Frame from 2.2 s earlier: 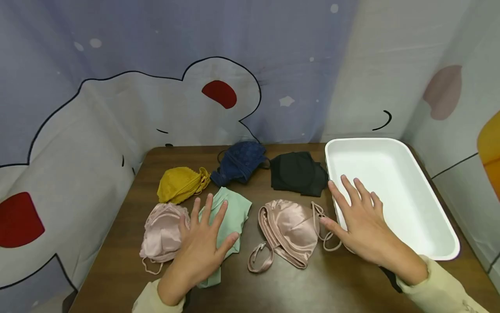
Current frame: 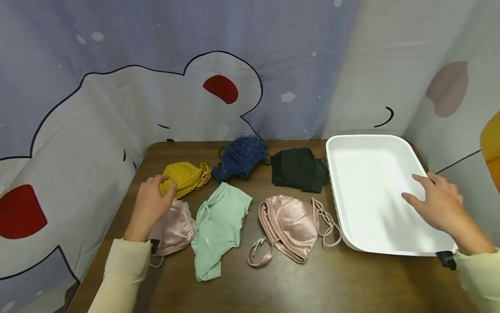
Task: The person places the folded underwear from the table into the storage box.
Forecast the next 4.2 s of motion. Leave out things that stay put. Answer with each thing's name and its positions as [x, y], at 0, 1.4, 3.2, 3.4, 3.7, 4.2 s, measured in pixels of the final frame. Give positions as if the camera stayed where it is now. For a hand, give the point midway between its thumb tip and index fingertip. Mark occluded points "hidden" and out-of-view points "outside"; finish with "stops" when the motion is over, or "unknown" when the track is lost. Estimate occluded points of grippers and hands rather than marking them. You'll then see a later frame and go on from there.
yellow lace bra: [184, 178] [185, 179] hidden [179, 167] [177, 166] [171, 164]
right hand: [402, 183] [432, 198] [426, 197] [427, 197] [428, 196] [438, 199]

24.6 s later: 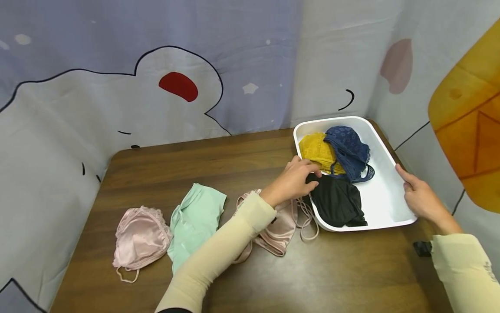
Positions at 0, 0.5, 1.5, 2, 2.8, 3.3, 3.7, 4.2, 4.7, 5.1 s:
left hand: [315, 179] [294, 177] [216, 183] [166, 196] [136, 220] [125, 225] [128, 226] [134, 225] [128, 225] [127, 221]

